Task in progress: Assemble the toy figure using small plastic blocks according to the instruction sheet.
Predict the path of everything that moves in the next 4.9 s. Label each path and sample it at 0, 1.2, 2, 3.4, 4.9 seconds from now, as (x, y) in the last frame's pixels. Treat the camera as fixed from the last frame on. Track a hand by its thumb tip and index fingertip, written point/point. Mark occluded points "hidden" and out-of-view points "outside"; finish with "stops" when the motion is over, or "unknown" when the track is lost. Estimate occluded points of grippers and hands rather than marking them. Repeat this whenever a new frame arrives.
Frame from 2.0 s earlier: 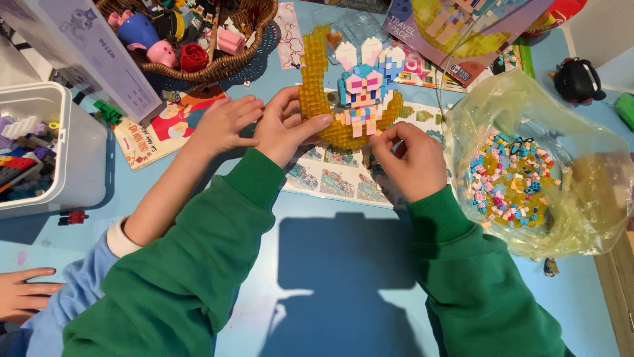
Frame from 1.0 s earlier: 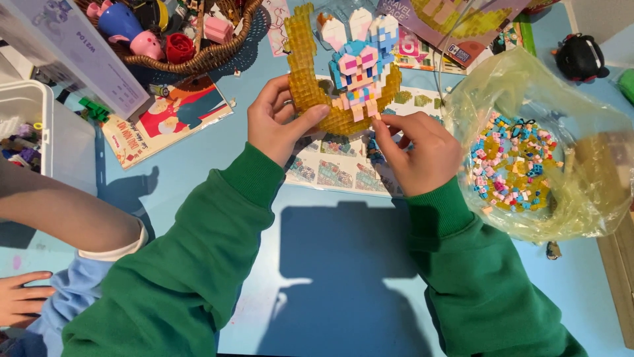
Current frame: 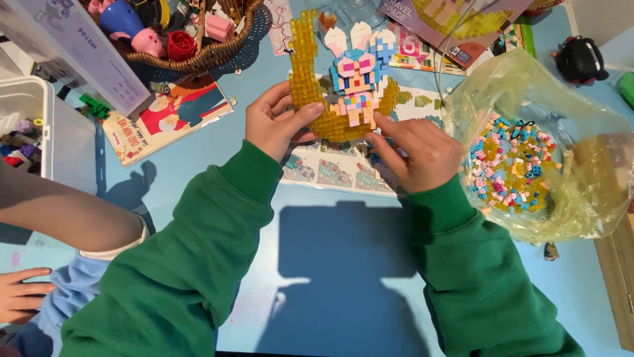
small peach block: (372, 124) (368, 135) (362, 140) hidden hidden
left hand: (323, 107)/(306, 87) (317, 109)/(305, 88) (339, 129)/(301, 78) (344, 132)/(301, 80) (338, 123)/(315, 91)
right hand: (373, 132)/(376, 118) (370, 136)/(372, 112) (365, 143)/(366, 122) (361, 141)/(364, 124) (496, 209)/(488, 201)

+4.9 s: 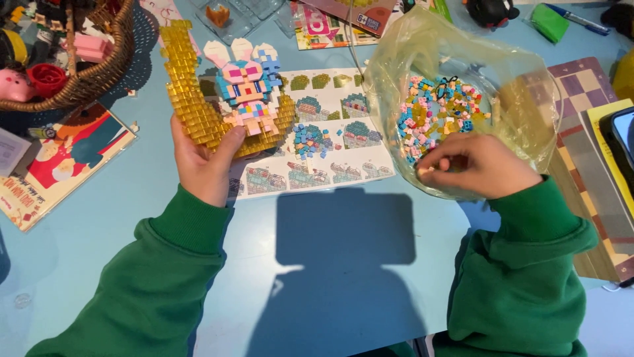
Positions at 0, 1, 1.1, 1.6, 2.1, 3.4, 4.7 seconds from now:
block figure of a bunny girl on a yellow moon: (234, 99) (229, 98) (229, 99) (233, 101) (237, 103) (231, 111) (239, 117)
small peach block: (424, 172) (255, 138) (253, 141) (248, 144) (248, 145) (254, 145) (256, 139)
left hand: (238, 128)/(204, 98) (252, 133)/(201, 100) (253, 134)/(202, 100) (253, 136)/(208, 104) (252, 139)/(209, 103) (233, 127)/(208, 108) (241, 128)/(221, 109)
right hand: (428, 175)/(420, 168) (270, 139)/(267, 127) (268, 139)/(267, 130) (267, 141)/(261, 132) (267, 141)/(261, 134) (275, 140)/(271, 135) (277, 133)/(273, 128)

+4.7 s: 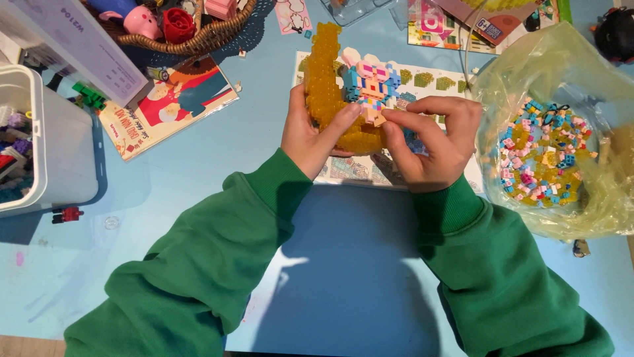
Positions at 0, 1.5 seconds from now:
left hand: (358, 106)/(328, 84) (360, 124)/(323, 80)
right hand: (388, 120)/(385, 114) (372, 133)/(372, 128)

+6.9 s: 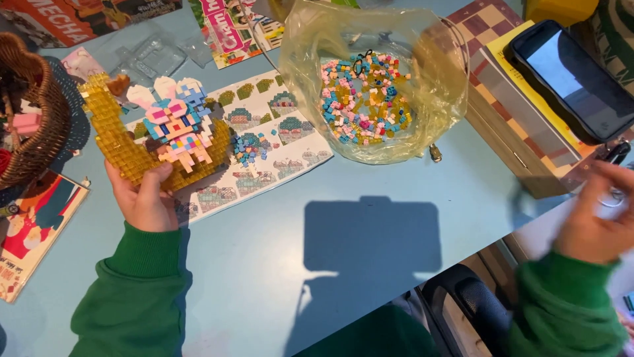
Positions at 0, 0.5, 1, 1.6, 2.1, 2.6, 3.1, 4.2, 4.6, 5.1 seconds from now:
block figure of a bunny girl on a yellow moon: (163, 134) (170, 137) (175, 139) (180, 145) (177, 149) (172, 148) (173, 149) (175, 145) (173, 145) (168, 143)
left hand: (164, 166)/(122, 136) (169, 166)/(129, 137) (182, 169)/(138, 144) (190, 172)/(153, 145) (184, 176)/(145, 147) (183, 173)/(144, 147) (186, 177)/(144, 150) (186, 176)/(148, 149) (188, 174)/(150, 149) (182, 173)/(147, 151)

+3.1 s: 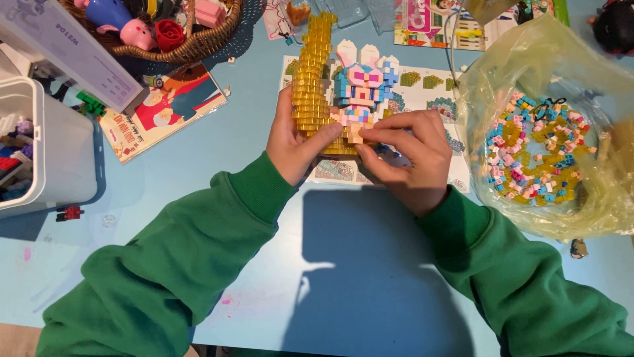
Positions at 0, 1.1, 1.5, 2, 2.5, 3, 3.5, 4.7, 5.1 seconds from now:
block figure of a bunny girl on a yellow moon: (343, 95) (346, 92) (347, 92) (343, 87) (340, 92) (347, 93) (351, 91) stops
left hand: (342, 128)/(314, 82) (341, 126)/(320, 83) (341, 126)/(320, 84) (331, 120)/(311, 84) (327, 126)/(311, 87) (337, 126)/(318, 86) (345, 130)/(322, 84) stops
right hand: (358, 144)/(363, 134) (361, 143)/(364, 138) (361, 140)/(366, 131) (360, 146)/(369, 121) (539, 117)/(528, 112) (519, 109)/(519, 107) (519, 107)/(523, 103) (526, 104)/(524, 104) (412, 156)/(415, 142)

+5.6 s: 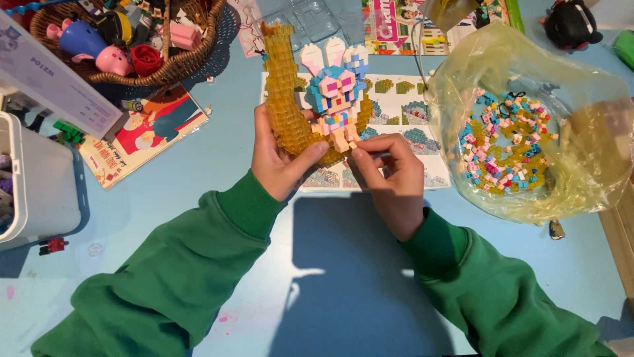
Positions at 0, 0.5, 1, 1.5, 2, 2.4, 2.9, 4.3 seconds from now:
block figure of a bunny girl on a yellow moon: (319, 101) (320, 101) (326, 107) (323, 107) (324, 105) (323, 104) (321, 105) (375, 173)
left hand: (323, 147)/(287, 103) (322, 144)/(290, 103) (325, 139)/(297, 99) (326, 140)/(298, 99) (329, 148)/(297, 100) (329, 151)/(296, 103) (328, 148)/(296, 105) (352, 170)/(339, 142)
right hand: (358, 151)/(359, 147) (356, 146)/(355, 140) (354, 155)/(353, 141) (354, 154)/(355, 145) (357, 151)/(357, 135) (354, 154)/(352, 146) (353, 153)/(353, 146) (383, 151)/(373, 131)

